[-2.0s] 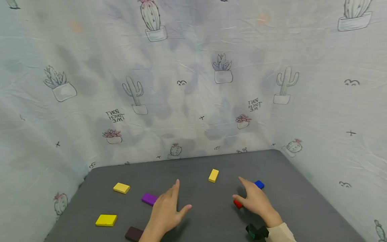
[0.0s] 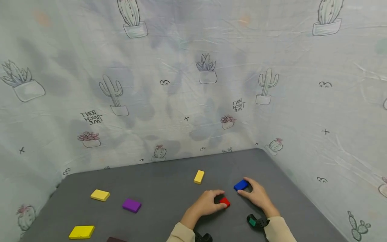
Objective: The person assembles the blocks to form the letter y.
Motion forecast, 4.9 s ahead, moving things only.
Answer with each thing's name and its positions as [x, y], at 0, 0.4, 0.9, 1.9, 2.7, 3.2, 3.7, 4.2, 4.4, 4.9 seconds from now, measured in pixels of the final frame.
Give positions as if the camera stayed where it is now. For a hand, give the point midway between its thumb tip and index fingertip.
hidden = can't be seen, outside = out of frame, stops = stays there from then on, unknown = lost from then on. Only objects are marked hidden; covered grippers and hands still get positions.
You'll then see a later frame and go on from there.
small red block: [225, 202] [224, 203] [223, 201] [221, 196] [207, 198] [196, 199] [189, 200] stops
blue block: [241, 186] [241, 185] [241, 186] [239, 185] [222, 188] [209, 188] [197, 189] [194, 188] stops
left hand: [225, 201] [226, 204] [225, 203] [222, 197] [208, 200] [197, 200] [189, 201] stops
right hand: [240, 186] [240, 186] [240, 186] [239, 186] [221, 187] [207, 187] [196, 189] [193, 187] stops

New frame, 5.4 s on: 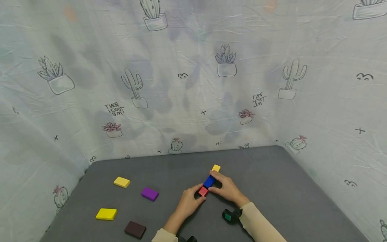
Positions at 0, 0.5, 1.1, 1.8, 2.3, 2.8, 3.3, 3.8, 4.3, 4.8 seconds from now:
left hand: [203, 192] [203, 191] [205, 191] [205, 192] [194, 196] [175, 202] [152, 209] [141, 218] [134, 226] [132, 230]

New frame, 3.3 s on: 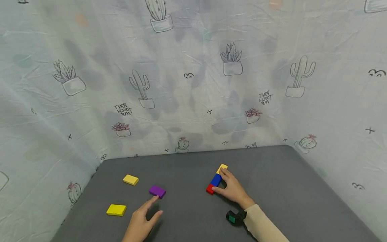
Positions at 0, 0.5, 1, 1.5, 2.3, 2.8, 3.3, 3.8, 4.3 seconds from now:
dark brown block: [143, 225] [143, 225] [143, 225] [143, 225] [144, 225] [143, 223] [144, 216] [165, 209] [186, 200]
left hand: [159, 206] [148, 214] [142, 221] [141, 225] [143, 223] [142, 222] [144, 215] [165, 209] [185, 200]

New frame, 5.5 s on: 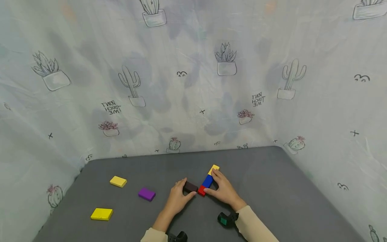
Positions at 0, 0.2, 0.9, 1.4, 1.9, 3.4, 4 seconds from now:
left hand: [189, 187] [190, 186] [192, 185] [192, 185] [189, 185] [145, 210] [103, 209]

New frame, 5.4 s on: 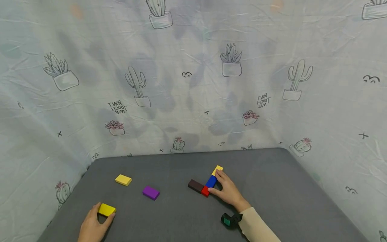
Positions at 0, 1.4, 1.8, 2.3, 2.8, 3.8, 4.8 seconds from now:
bright yellow block: [107, 210] [117, 202] [133, 194] [154, 182] [176, 177] [184, 178] [184, 179]
left hand: [105, 210] [114, 203] [130, 194] [153, 184] [175, 177] [183, 178] [182, 180]

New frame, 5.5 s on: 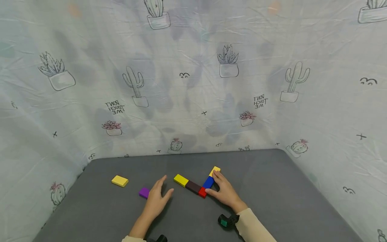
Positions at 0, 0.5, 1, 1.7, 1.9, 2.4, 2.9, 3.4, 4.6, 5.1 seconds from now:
purple block: [145, 193] [145, 193] [145, 193] [147, 192] [145, 192] [144, 193] [150, 195] [164, 195] [201, 205] [199, 203]
left hand: [167, 184] [143, 189] [144, 193] [145, 193] [143, 193] [142, 193] [148, 195] [162, 196] [200, 207] [195, 204]

